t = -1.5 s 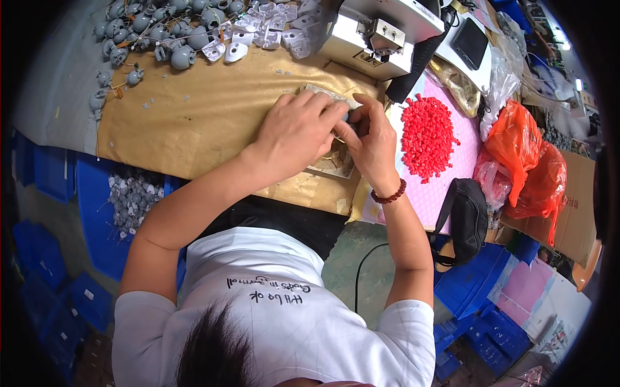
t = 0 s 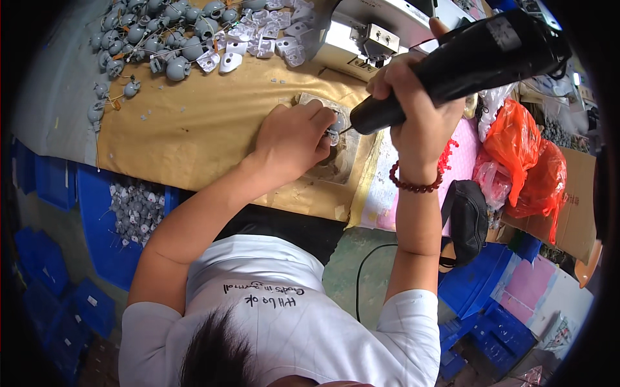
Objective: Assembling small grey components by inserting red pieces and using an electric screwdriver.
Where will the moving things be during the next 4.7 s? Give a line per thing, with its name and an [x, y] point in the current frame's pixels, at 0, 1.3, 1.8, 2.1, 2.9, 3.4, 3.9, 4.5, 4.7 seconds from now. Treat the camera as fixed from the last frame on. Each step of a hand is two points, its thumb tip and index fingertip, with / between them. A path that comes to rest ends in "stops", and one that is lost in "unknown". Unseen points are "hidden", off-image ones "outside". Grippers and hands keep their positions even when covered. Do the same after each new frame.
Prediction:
black electric screwdriver: [465, 66] [462, 143] [443, 87] [417, 67] stops
small white plastic housing: [230, 62] [230, 62] [230, 62] [230, 62] [230, 62] [249, 105] [285, 130] [311, 133] [319, 134]
left hand: [324, 141]/[330, 122] [324, 140]/[329, 124] [322, 140]/[329, 117] [323, 144]/[332, 125] [163, 146]/[167, 122] [234, 104]/[246, 95] [279, 133]/[289, 121] [323, 148]/[338, 121] [248, 113]/[248, 84]
right hand: [389, 69]/[424, 22] [343, 124]/[396, 79] [430, 78]/[434, 72] [348, 125]/[353, 114] [361, 127]/[353, 124] [408, 179]/[409, 170] [407, 166]/[408, 160] [333, 142]/[337, 138] [332, 148]/[332, 139]

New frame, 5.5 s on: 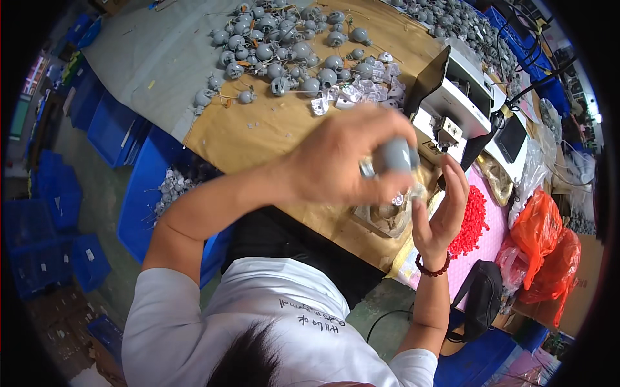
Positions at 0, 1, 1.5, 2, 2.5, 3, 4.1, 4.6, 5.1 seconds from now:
black electric screwdriver: [480, 143] [480, 143] [480, 143] [480, 143] [480, 143] [480, 143] [478, 123] [494, 168] [495, 190]
grey ball component with wire: [395, 157] [370, 219] [406, 217] [435, 215] [411, 194] [406, 185] stops
left hand: [399, 183]/[407, 145] [368, 229]/[379, 212] [374, 208]/[395, 194] [376, 204]/[393, 195] [373, 204]/[391, 197] [389, 197]/[400, 184] stops
right hand: [417, 193]/[440, 168] [399, 212]/[396, 195] [410, 224]/[407, 209] [426, 217]/[434, 206] [406, 199]/[409, 194] [394, 192]/[414, 180] [469, 101]/[469, 107] [450, 160]/[476, 131] [423, 179]/[447, 158]

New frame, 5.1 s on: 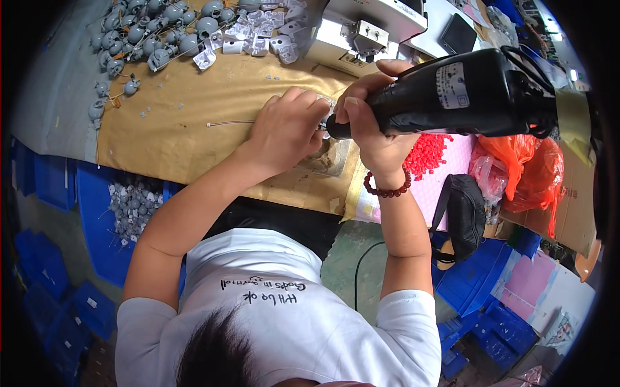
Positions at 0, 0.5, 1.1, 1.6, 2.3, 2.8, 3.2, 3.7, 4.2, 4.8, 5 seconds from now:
black electric screwdriver: [450, 97] [446, 99] [408, 59] stops
grey ball component with wire: [325, 118] [323, 117] [330, 125] [312, 129] hidden hidden hidden hidden hidden hidden hidden
small white plastic housing: hidden hidden [325, 137] [303, 141] hidden hidden hidden hidden hidden hidden hidden
small white plastic housing: [204, 59] [204, 59] [204, 59] [204, 59] [212, 64] [322, 132] stops
small red plastic piece: hidden hidden hidden hidden hidden hidden [331, 128] [315, 129] stops
left hand: [315, 133]/[321, 116] [313, 132]/[321, 116] [316, 140]/[327, 120] [294, 149]/[304, 129] [207, 70]/[216, 60] [316, 143]/[327, 121] [298, 111]/[305, 88] [215, 31]/[211, 10] outside unknown
right hand: [340, 102]/[367, 67] [336, 104]/[361, 69] [362, 109]/[369, 96] [360, 82]/[342, 88] [357, 172]/[356, 166] [401, 163]/[402, 157] [343, 140]/[345, 132] [328, 141]/[325, 129] [323, 140]/[325, 132] [335, 140]/[344, 119] [341, 136]/[346, 117]

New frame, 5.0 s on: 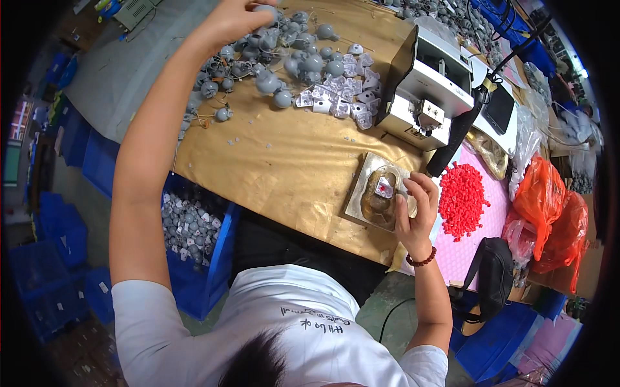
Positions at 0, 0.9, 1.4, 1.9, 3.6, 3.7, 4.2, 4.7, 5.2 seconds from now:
black electric screwdriver: [457, 134] [457, 134] [457, 134] [457, 134] [457, 134] [457, 134] [457, 134] [457, 136] [506, 117]
grey ball component with wire: [264, 15] [352, 206] [361, 212] hidden [430, 175] [423, 178] [391, 179] stops
left hand: [251, 22]/[253, 15] [358, 218]/[369, 201] [367, 222]/[372, 209] [367, 205]/[386, 187] [366, 204]/[382, 190] [366, 205]/[382, 190] [367, 200]/[380, 189] [381, 191]/[389, 177] [382, 193]/[390, 178]
right hand: [400, 197]/[407, 182] [394, 224]/[385, 210] [391, 202]/[387, 186] [395, 211]/[388, 194] [425, 185]/[435, 170] [420, 189]/[428, 167] [391, 190]/[398, 166] [454, 128]/[461, 124] [481, 93]/[499, 81]

